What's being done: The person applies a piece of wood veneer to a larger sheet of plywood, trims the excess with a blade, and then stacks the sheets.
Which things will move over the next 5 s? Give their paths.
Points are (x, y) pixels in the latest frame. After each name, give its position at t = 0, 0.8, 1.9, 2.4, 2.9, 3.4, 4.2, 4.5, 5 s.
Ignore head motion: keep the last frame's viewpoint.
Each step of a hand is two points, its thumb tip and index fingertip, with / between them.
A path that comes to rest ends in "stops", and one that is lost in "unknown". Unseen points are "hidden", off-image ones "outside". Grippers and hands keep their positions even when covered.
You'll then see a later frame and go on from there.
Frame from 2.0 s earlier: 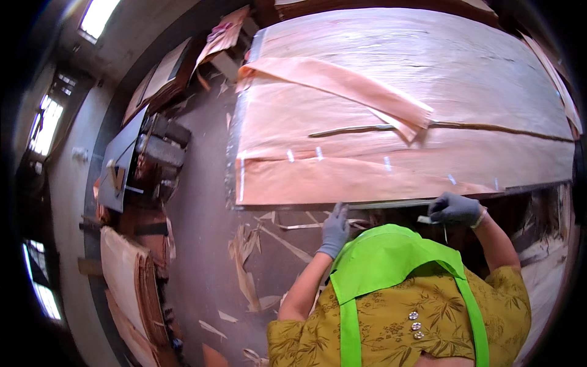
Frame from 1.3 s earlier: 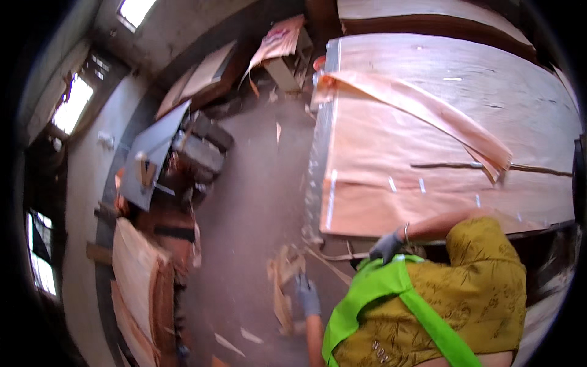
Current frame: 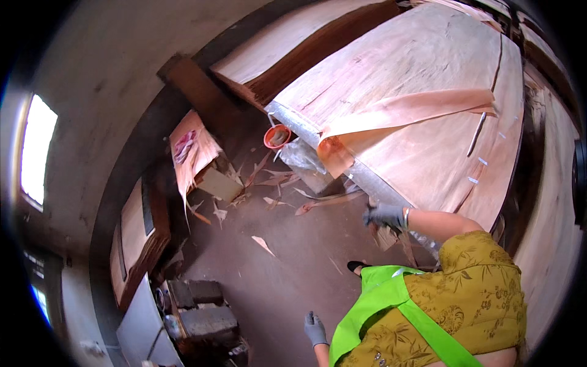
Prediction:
long pink veneer strip: (399, 112) (405, 120) (324, 59) (292, 60) (303, 52) (316, 48) (337, 43) stops
black utility knife: (370, 213) hidden (308, 45) (264, 52) (269, 46) (270, 64) (277, 97) (292, 88) (290, 90)
left hand: (315, 317)/(311, 312) (231, 243)/(232, 242) (233, 126)/(236, 126) (272, 61)/(279, 71) (310, 57)/(312, 65) (341, 47)/(346, 49) (359, 26)/(363, 27) (361, 27)/(367, 30) (361, 33)/(365, 33)
right hand: (365, 220)/(366, 221) (387, 115)/(386, 120) (306, 40)/(309, 43) (258, 55)/(261, 56) (262, 47)/(267, 51) (266, 64)/(266, 66) (279, 93)/(280, 100) (291, 85)/(294, 88) (292, 87)/(291, 91)

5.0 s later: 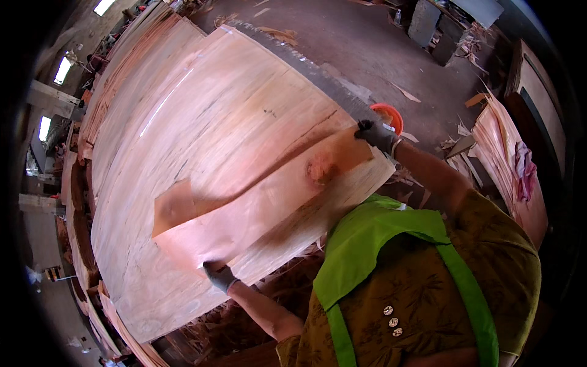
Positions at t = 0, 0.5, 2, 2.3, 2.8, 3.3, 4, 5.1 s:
long pink veneer strip: (248, 213) (236, 200) (242, 207) stops
black utility knife: (360, 129) (333, 110) (298, 138) (277, 153) (331, 115) (313, 126) (296, 142) (324, 111)
left hand: (211, 262)/(206, 259) (203, 253)/(201, 250) (288, 164)/(278, 157) (284, 164)/(275, 155) (285, 167)/(279, 155) (289, 162)/(277, 153) (301, 148)/(287, 139) (302, 150)/(295, 138)
right hand: (357, 137)/(359, 134) (331, 115)/(334, 111) (303, 139)/(301, 137) (284, 155)/(285, 150) (334, 115)/(332, 115) (320, 132)/(314, 127) (301, 143)/(303, 142) (331, 111)/(327, 109)

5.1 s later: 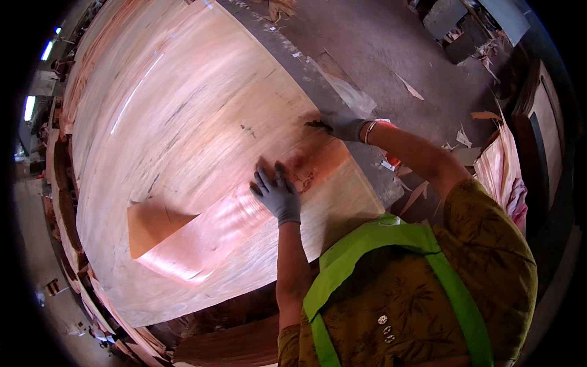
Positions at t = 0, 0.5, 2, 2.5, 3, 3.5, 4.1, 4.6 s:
long pink veneer strip: (225, 225) (225, 225) (189, 240) (187, 256) (179, 258) stops
black utility knife: (316, 125) (329, 129) (305, 134) (361, 258) (390, 206) (362, 203) (352, 170) (346, 147)
short white tape strip: hidden hidden hidden hidden (369, 218) (345, 208) (337, 159) (330, 142)
left hand: (286, 179)/(278, 163) (283, 179)/(275, 166) (142, 265)/(145, 264) (154, 249)/(146, 243) (300, 241)/(311, 233) (324, 187)/(331, 182) (321, 144)/(325, 137) (315, 128)/(316, 123)
right hand: (325, 126)/(320, 122) (333, 129)/(330, 125) (313, 141)/(313, 139) (359, 268)/(367, 269) (375, 224)/(365, 216) (353, 217)/(348, 214) (345, 172)/(344, 177) (340, 155)/(341, 160)

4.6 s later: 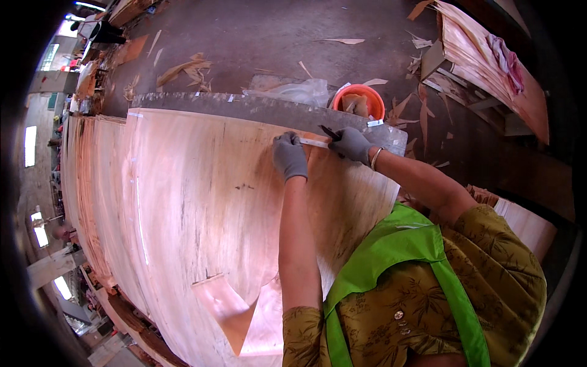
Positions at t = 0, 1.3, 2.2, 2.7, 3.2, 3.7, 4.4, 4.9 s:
long pink veneer strip: (266, 321) (266, 321) (266, 321) (263, 330) (259, 345) outside (273, 315) (269, 322)
black utility knife: (331, 135) (300, 178) (319, 238) (306, 280) (295, 304) (326, 339) (282, 255) (268, 265)
short white tape strip: hidden (284, 190) (283, 205) stops
left hand: (294, 139)/(292, 135) (260, 212)/(245, 200) (316, 310)/(301, 318) (277, 346)/(269, 354) outside outside (250, 327)/(246, 325) (283, 295)/(275, 292)
right hand: (331, 146)/(335, 148) (294, 187)/(294, 185) (321, 240)/(315, 235) (311, 280)/(295, 273) (298, 303)/(293, 300) (328, 341)/(326, 337) (291, 255)/(291, 253) (276, 265)/(270, 264)

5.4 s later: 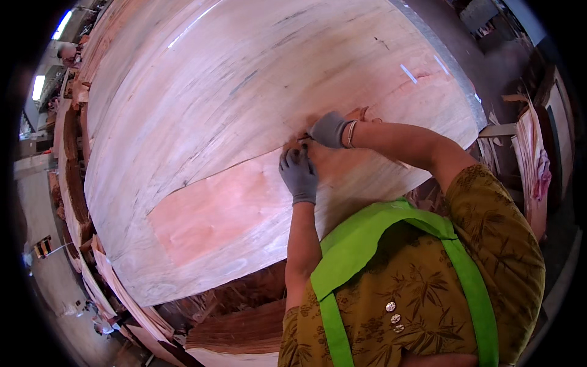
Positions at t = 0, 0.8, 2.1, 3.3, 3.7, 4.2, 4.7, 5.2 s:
long pink veneer strip: (248, 193) (248, 193) (248, 193) (248, 193) (248, 193) (237, 195) (243, 217) (243, 217)
black utility knife: (305, 139) (379, 141) (377, 118) (353, 164) (350, 191) (349, 161) (373, 157) (427, 173)
knotted veneer scrap: hidden (388, 124) (376, 125) (402, 122) (402, 122) (402, 122) (402, 122) (439, 150)
left hand: (308, 159)/(303, 146) (311, 158)/(305, 145) (310, 158)/(308, 143) (303, 155)/(303, 142) (300, 146)/(303, 141) (296, 148)/(302, 139) (306, 146)/(304, 140) (289, 160)/(293, 145)
right hand: (318, 134)/(317, 129) (384, 148)/(384, 141) (383, 120)/(377, 114) (362, 171)/(362, 165) (359, 191)/(356, 189) (355, 156)/(355, 156) (383, 164)/(376, 144) (433, 170)/(429, 161)

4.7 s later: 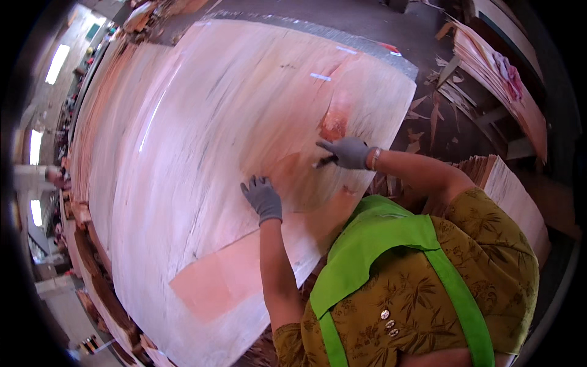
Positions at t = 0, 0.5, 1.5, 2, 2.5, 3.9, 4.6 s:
black utility knife: (326, 161) (383, 148) (395, 57) (372, 141) (311, 143) (288, 163) (298, 176)
short white tape strip: hidden hidden hidden (357, 151) (302, 159) (292, 153) (292, 153)
knotted veneer scrap: (335, 117) (381, 121) hidden hidden hidden hidden hidden
left hand: (269, 182)/(266, 178) (263, 200)/(261, 187) (266, 207)/(261, 192) (274, 185)/(268, 173) (291, 167)/(293, 152) (269, 186)/(264, 169) (282, 169)/(266, 162)
right hand: (337, 162)/(322, 150) (387, 141)/(380, 136) (403, 59)/(403, 59) (368, 153)/(368, 156) (302, 150)/(304, 154) (278, 174)/(283, 176) (289, 180)/(292, 183)

